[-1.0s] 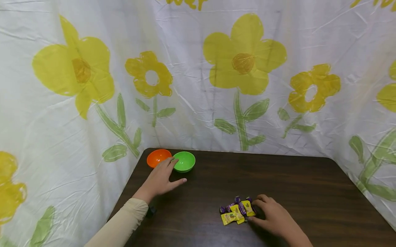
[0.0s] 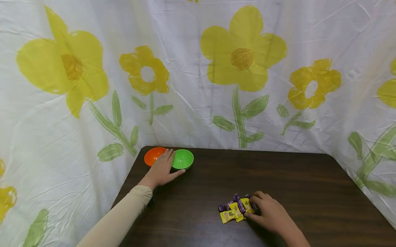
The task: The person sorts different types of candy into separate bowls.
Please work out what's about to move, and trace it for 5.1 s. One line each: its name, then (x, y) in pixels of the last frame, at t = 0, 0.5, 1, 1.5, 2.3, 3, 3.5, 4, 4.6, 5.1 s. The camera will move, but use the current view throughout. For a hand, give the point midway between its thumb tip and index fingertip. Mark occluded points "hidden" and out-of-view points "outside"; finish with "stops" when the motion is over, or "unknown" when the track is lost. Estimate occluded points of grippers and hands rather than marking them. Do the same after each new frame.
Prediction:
yellow wrapped candy: (247, 205) (246, 206) (246, 205) (246, 203) (248, 203) (248, 200) (245, 195) (236, 190) (227, 182) (210, 173)
right hand: (243, 212) (245, 214) (245, 213) (245, 208) (247, 209) (248, 204) (245, 200) (235, 194) (225, 187) (209, 177)

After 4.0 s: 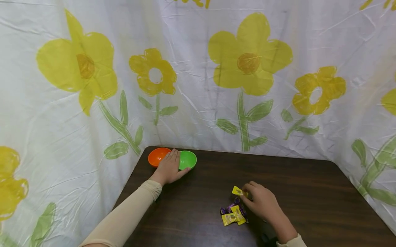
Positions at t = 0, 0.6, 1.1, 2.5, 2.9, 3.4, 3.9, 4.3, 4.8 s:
yellow wrapped candy: (239, 192) (229, 184) (213, 174) (189, 162) (184, 164) stops
right hand: (238, 197) (228, 189) (212, 178) (189, 161) (196, 164) (208, 172) (216, 192) (221, 203) (232, 209)

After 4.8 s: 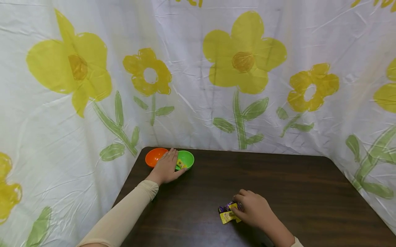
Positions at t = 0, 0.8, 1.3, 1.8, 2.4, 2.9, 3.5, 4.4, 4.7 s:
right hand: (230, 207) (236, 217) (235, 217) (235, 218) (233, 215) (233, 218) (232, 218) (233, 217) (234, 213)

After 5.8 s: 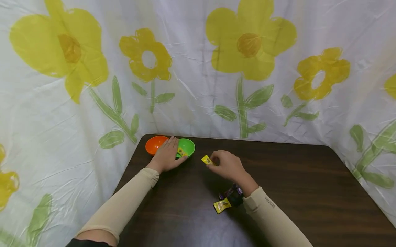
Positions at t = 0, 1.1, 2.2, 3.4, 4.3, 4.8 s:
yellow wrapped candy: (209, 161) (189, 144) (184, 150) stops
right hand: (206, 164) (188, 148) (202, 171) (219, 208) stops

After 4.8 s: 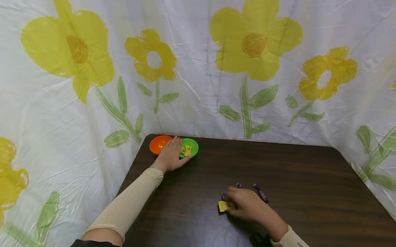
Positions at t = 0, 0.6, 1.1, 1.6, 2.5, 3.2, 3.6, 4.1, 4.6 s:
yellow wrapped candy: (226, 206) (224, 197) (222, 186) (219, 182) (207, 156) (195, 146) (191, 146) (188, 149) (188, 149)
right hand: (225, 208) (222, 199) (220, 190) (217, 186) (204, 160) (194, 149) (190, 147) (195, 151) (211, 164)

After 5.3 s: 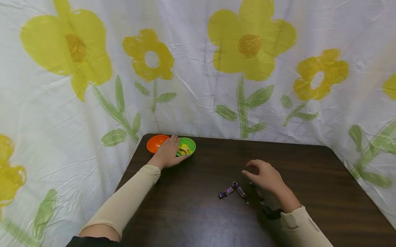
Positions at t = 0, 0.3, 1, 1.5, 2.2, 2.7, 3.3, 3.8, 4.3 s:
purple wrapped candy: (257, 192) (257, 192) (257, 192) (258, 191) (256, 190) (256, 190) (255, 189) (250, 185) (242, 180)
left hand: (182, 146) (179, 146) (160, 142) stops
right hand: (241, 171) (250, 177) (254, 184) (255, 191) (254, 193) (253, 193) (252, 192) (248, 187) (240, 182)

